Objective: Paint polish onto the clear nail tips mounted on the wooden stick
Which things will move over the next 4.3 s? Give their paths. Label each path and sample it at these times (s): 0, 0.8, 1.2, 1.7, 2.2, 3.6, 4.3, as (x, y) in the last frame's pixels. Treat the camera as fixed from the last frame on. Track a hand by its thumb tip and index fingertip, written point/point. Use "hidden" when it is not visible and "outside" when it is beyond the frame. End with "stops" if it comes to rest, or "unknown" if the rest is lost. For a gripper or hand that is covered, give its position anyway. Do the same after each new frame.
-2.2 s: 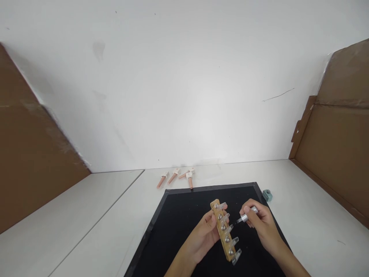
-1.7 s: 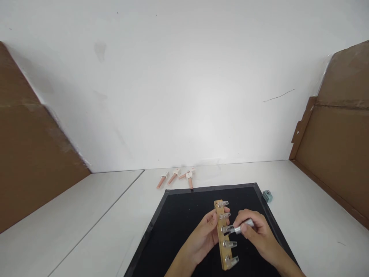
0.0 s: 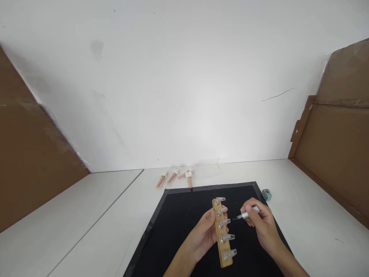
wooden stick with clear nail tips: (222, 232) (226, 227) (228, 225) (229, 222) (229, 223) (229, 223) (224, 212)
left hand: (216, 208)/(225, 209) (220, 208)/(229, 208) (222, 207)/(230, 206) (224, 206)/(231, 204) (224, 208)/(231, 204) (225, 207)/(232, 205) (217, 197)/(225, 198)
right hand: (246, 204)/(241, 216) (247, 209)/(240, 217) (247, 209)/(241, 215) (247, 212)/(240, 216) (247, 206)/(242, 215) (241, 210)/(241, 217) (242, 213)/(240, 210)

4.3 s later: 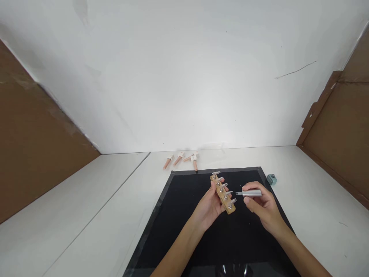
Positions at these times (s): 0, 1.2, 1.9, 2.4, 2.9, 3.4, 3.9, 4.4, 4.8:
wooden stick with clear nail tips: (223, 194) (228, 198) (228, 198) (226, 200) (224, 199) (225, 199) stops
left hand: (215, 177)/(224, 179) (225, 193)/(228, 183) (224, 194)/(227, 184) (222, 196)/(225, 185) (223, 203)/(224, 189) (223, 205)/(224, 190) (223, 206)/(222, 191) (221, 210)/(220, 197) (223, 209)/(223, 192)
right hand: (244, 196)/(241, 192) (246, 190)/(251, 201) (241, 192)/(254, 204) (245, 186)/(258, 201) (240, 187)/(256, 203) (238, 189)/(255, 203) (239, 190)/(256, 206) (244, 183)/(260, 200) (238, 189)/(255, 205)

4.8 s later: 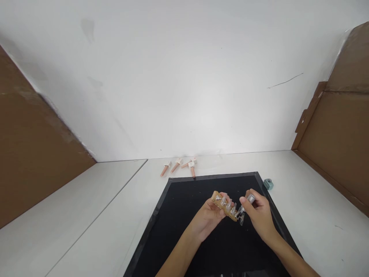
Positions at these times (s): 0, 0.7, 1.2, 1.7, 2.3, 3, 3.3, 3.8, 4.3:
wooden stick with clear nail tips: (225, 206) (223, 210) (224, 207) (223, 208) (222, 207) (221, 206) (220, 206) (217, 199) (218, 202)
silver-capped nail polish brush: (246, 204) (251, 195) (241, 203) (243, 203) (246, 201) (246, 200) (250, 198) (247, 204) (247, 204)
left hand: (225, 212)/(224, 197) (220, 205)/(224, 194) (221, 197)/(227, 191) (220, 196)/(226, 191) (218, 196)/(224, 190) (217, 195)/(223, 189) (215, 195)/(221, 185) (211, 200)/(211, 188) (212, 206)/(211, 191)
right hand: (238, 194)/(253, 208) (249, 186)/(249, 198) (241, 203)/(234, 203) (240, 203)/(236, 205) (244, 200)/(239, 203) (242, 199)/(241, 203) (248, 192)/(245, 200) (237, 196)/(246, 209) (237, 196)/(251, 209)

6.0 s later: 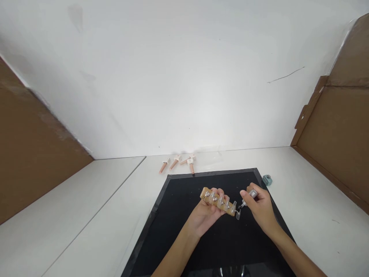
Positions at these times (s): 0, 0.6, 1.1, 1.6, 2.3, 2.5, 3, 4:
silver-capped nail polish brush: (248, 199) (251, 195) (249, 202) (247, 203) (243, 206) stops
left hand: (215, 208)/(214, 194) (213, 209)/(212, 196) (212, 197)/(214, 184) (212, 191)/(217, 178) (214, 191)/(220, 183) (215, 191)/(219, 185) (215, 190)/(219, 184) (215, 190)/(220, 177)
right hand: (238, 189)/(255, 203) (241, 184)/(257, 200) (243, 191)/(250, 206) (242, 196)/(241, 206) (241, 203)/(236, 208) (240, 203)/(235, 209) (239, 202)/(235, 209) (236, 204)/(237, 211)

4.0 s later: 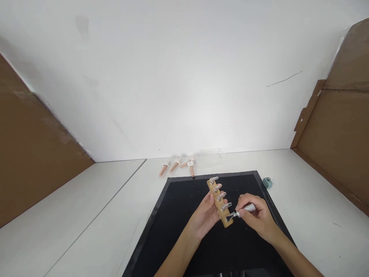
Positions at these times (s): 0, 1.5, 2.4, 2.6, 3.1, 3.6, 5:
right hand: (236, 208)/(237, 215) (238, 215)/(240, 224) (242, 213)/(239, 214) (239, 217)/(238, 218) (240, 217)/(240, 217) (244, 214)/(244, 216) (245, 212)/(246, 212)

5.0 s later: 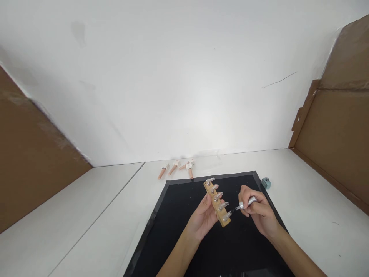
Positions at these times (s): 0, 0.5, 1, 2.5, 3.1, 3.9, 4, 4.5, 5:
wooden stick with clear nail tips: (217, 203) (217, 203) (216, 203) (217, 203) (216, 204) (226, 214) stops
left hand: (211, 194)/(216, 185) (211, 193)/(216, 184) (211, 193)/(216, 186) (211, 195)/(215, 186) (210, 195)/(215, 186) (222, 207)/(227, 194) (221, 207)/(227, 194) (220, 212)/(225, 198) (222, 221)/(224, 209)
right hand: (245, 210)/(247, 210) (244, 216)/(244, 215) (246, 212)/(246, 212) (244, 207)/(244, 208) (245, 202)/(248, 203) (243, 195)/(245, 201) stops

